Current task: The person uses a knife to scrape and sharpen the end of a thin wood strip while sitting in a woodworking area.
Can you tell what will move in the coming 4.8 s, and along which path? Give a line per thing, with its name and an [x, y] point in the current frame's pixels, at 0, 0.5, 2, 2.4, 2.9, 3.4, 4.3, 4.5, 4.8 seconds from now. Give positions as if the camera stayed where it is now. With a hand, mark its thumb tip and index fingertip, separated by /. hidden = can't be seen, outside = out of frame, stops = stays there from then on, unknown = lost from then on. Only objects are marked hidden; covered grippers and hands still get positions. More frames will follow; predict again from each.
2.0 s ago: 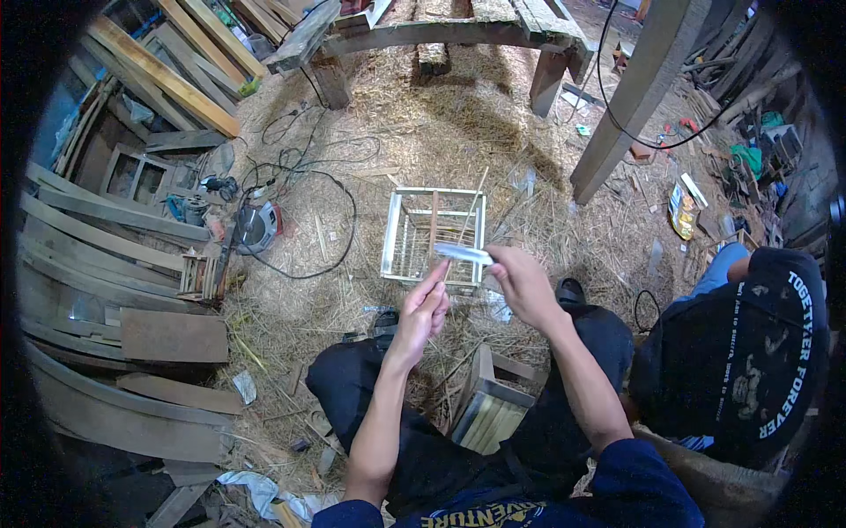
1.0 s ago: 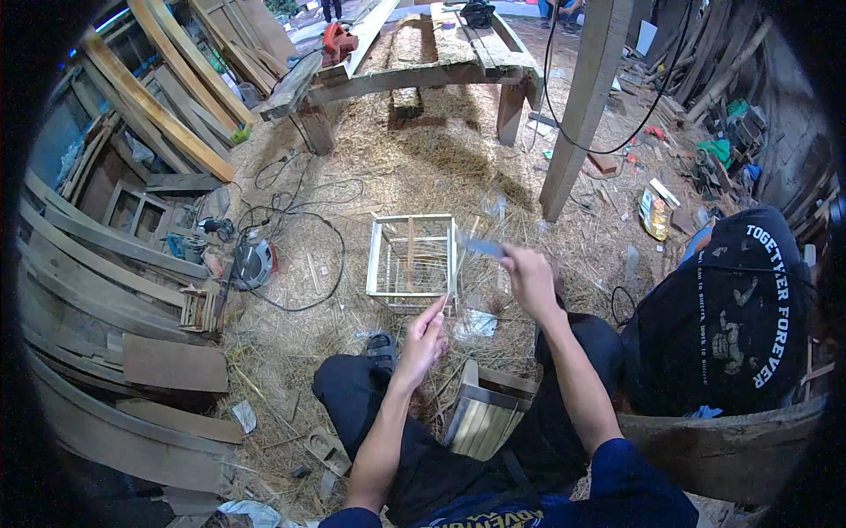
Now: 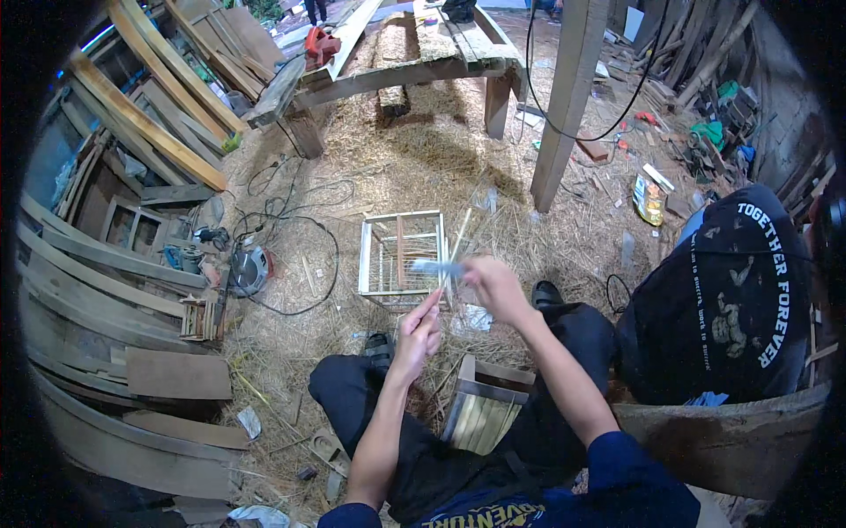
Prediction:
steel-bladed knife: [449, 269] [437, 296] [494, 244] [511, 253] [466, 281] [501, 267] [442, 297] [441, 302] [445, 310]
thin wood strip: [452, 257] [452, 262] [460, 277] [450, 279] [456, 289] [469, 247] [369, 262] [369, 265] [359, 280]
left hand: [436, 313]/[439, 292] [433, 314]/[441, 299] [430, 325]/[437, 307] [425, 321]/[429, 299] [410, 330]/[427, 306] [405, 309]/[394, 285] [401, 290]/[418, 291] [403, 297]/[417, 293] [387, 298]/[402, 298]
right hand: [462, 282]/[459, 269] [450, 303]/[448, 285] [507, 252]/[508, 247] [493, 260]/[509, 244] [484, 285]/[481, 266] [485, 269]/[487, 266] [431, 318]/[428, 318] [435, 326]/[440, 331] [438, 333]/[443, 337]

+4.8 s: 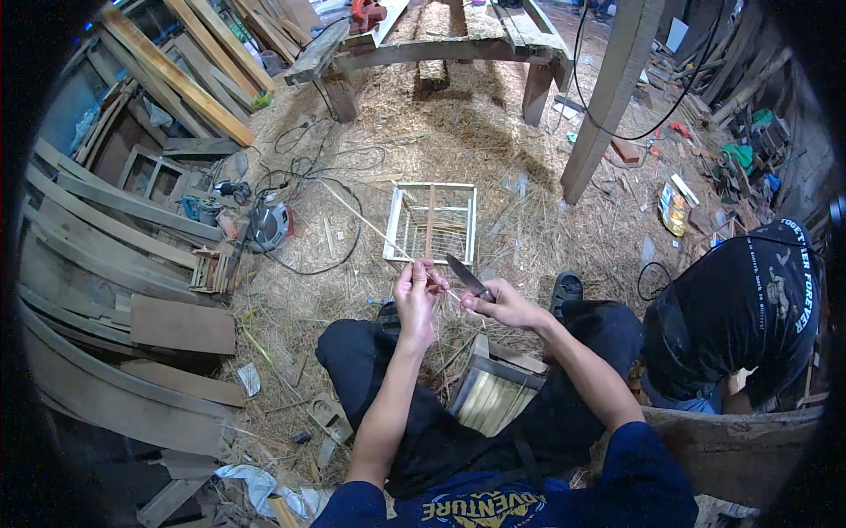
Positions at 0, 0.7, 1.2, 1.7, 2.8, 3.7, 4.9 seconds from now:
steel-bladed knife: [473, 282] [502, 268] [468, 270] [498, 255] [477, 254] [514, 239] [476, 259]
thin wood strip: [390, 242] [420, 217] [485, 216] [471, 219] [447, 274] [423, 274] [473, 263]
left hand: [417, 262]/[431, 264] [431, 266]/[444, 275] [462, 278]/[472, 277] [453, 282]/[458, 295] [444, 281]/[454, 283] [420, 289]/[429, 294] [464, 284]/[468, 297]
right hand: [463, 304]/[467, 310] [482, 272]/[490, 263] [470, 282]/[471, 264] [498, 268]/[505, 253] [485, 265]/[491, 248] [522, 250]/[528, 238] [500, 255]/[508, 250]

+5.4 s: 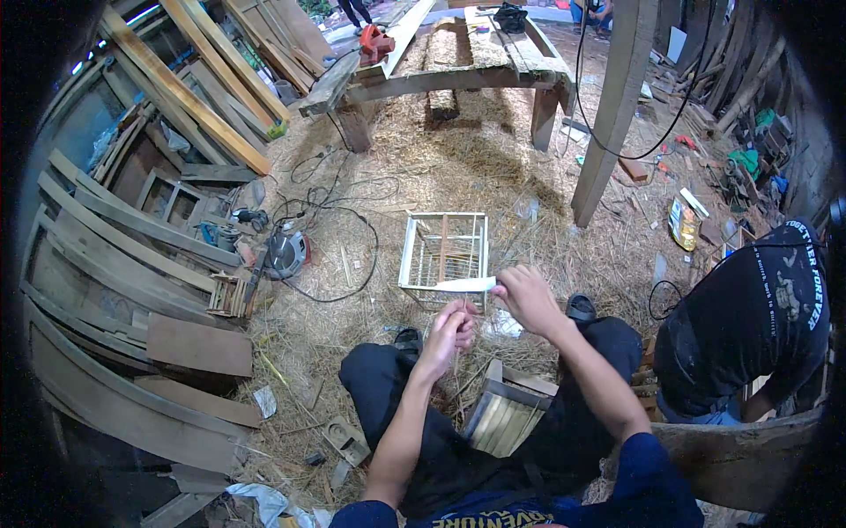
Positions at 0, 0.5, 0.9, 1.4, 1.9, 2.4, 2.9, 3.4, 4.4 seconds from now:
steel-bladed knife: [480, 284] [480, 281] [465, 305] [465, 311] [487, 285] [513, 260] [482, 277] [473, 293] [506, 284]
thin wood strip: [467, 293] [467, 285] [467, 262] [478, 259] [469, 257] [484, 261] [455, 290] [472, 313] [462, 303]
left hand: [465, 308]/[472, 310] [471, 307]/[478, 306] [465, 306]/[476, 310] [466, 315]/[473, 310] [464, 310]/[473, 314] [472, 316]/[481, 323] [455, 298]/[464, 294] [472, 313]/[481, 317] [459, 324]/[469, 328]
right hand: [494, 288]/[503, 284] [490, 288]/[497, 287] [477, 311]/[483, 304] [477, 317]/[482, 303] [498, 293]/[506, 280] [521, 268]/[534, 262] [492, 285]/[504, 282] [486, 302]/[496, 291] [516, 291]/[525, 284]

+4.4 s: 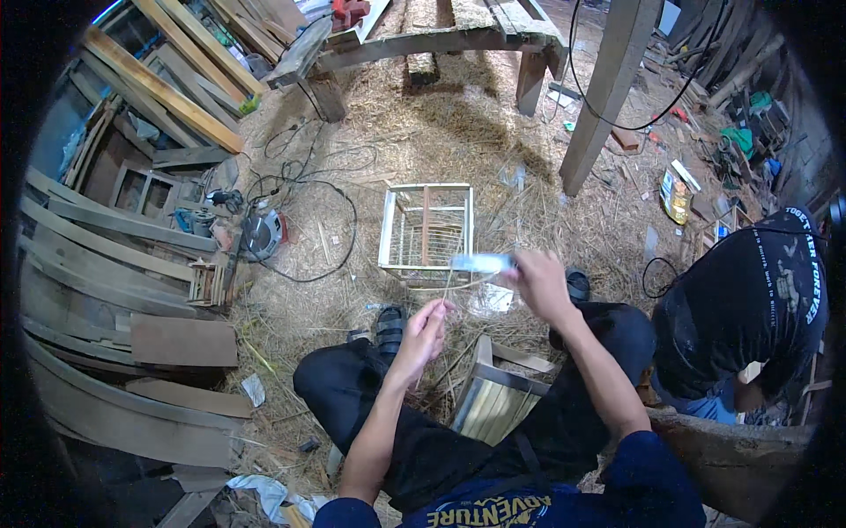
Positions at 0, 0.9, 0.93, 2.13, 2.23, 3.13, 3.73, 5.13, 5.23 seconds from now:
steel-bladed knife: [494, 263] [462, 303] [463, 299] [511, 257] [463, 290] [450, 305] [489, 264] [481, 267] [472, 269]
thin wood strip: [447, 286] [472, 269] [475, 267] [450, 271] [454, 268] [465, 265] [450, 266] [470, 250] [470, 251]
left hand: [444, 310]/[455, 312] [456, 308]/[462, 317] [458, 309]/[463, 318] [446, 305]/[456, 305] [446, 305]/[457, 304] [453, 304]/[460, 302] [451, 300]/[464, 310] [439, 304]/[442, 292] [434, 303]/[437, 290]
right hand: [506, 270]/[515, 262] [478, 308]/[484, 296] [488, 292]/[494, 283] [516, 257]/[524, 259] [485, 288]/[496, 283] [465, 311]/[477, 300] [502, 274]/[507, 280] [498, 264]/[498, 263] [490, 267]/[491, 267]

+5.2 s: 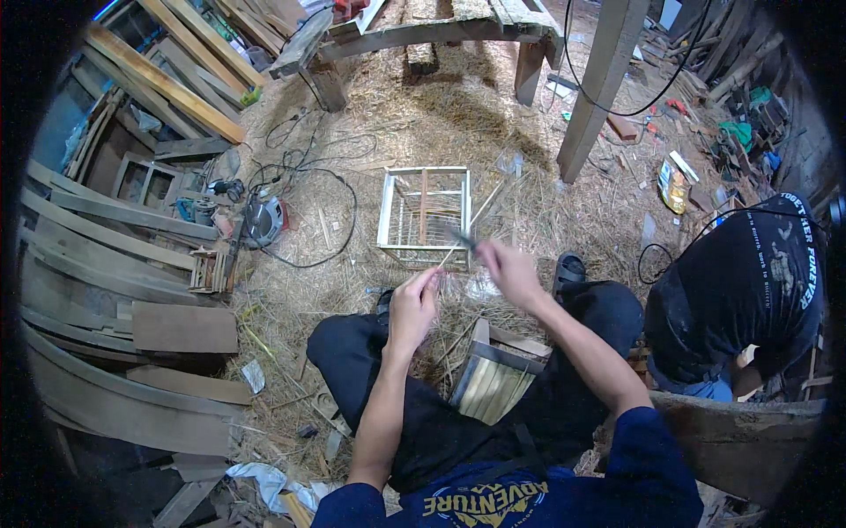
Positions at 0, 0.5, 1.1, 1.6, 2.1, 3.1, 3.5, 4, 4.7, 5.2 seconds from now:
steel-bladed knife: [471, 246] [468, 257] [458, 254] [487, 229] [482, 230] [495, 216] [493, 222] [479, 238] [483, 220] [485, 220]
thin wood strip: [468, 227] [477, 249] [465, 234] [474, 228] [476, 235] stops
left hand: [433, 277]/[436, 265] [442, 286]/[446, 275] [441, 281]/[446, 273] [446, 259]/[447, 260] [441, 260]/[443, 265] [441, 264]/[445, 260] [440, 266]/[445, 262] [440, 264]/[444, 264] [445, 257]/[447, 261] [439, 263]/[443, 261]
right hand: [488, 244]/[489, 245] [494, 244]/[500, 249] [477, 252]/[485, 254] [490, 236]/[498, 234] [489, 236]/[496, 242] [497, 225]/[499, 236] [498, 227]/[504, 243] [488, 235]/[490, 248] stops

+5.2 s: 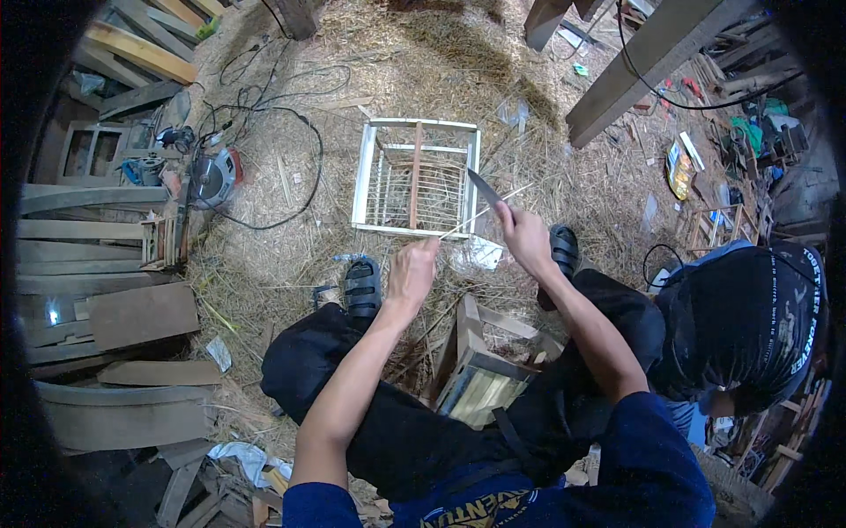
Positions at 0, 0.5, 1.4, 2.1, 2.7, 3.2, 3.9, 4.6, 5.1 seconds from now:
steel-bladed knife: [490, 197] [490, 200] [493, 197] [468, 217] [486, 204] [487, 199] [482, 208] [479, 205] [467, 225]
right hand: [494, 211]/[498, 220] [496, 213]/[498, 226] [496, 212]/[496, 224] [482, 223]/[485, 230] [493, 210]/[502, 227] [491, 212]/[494, 223] [492, 214]/[495, 232] [485, 220]/[490, 235] [481, 227]/[491, 241]

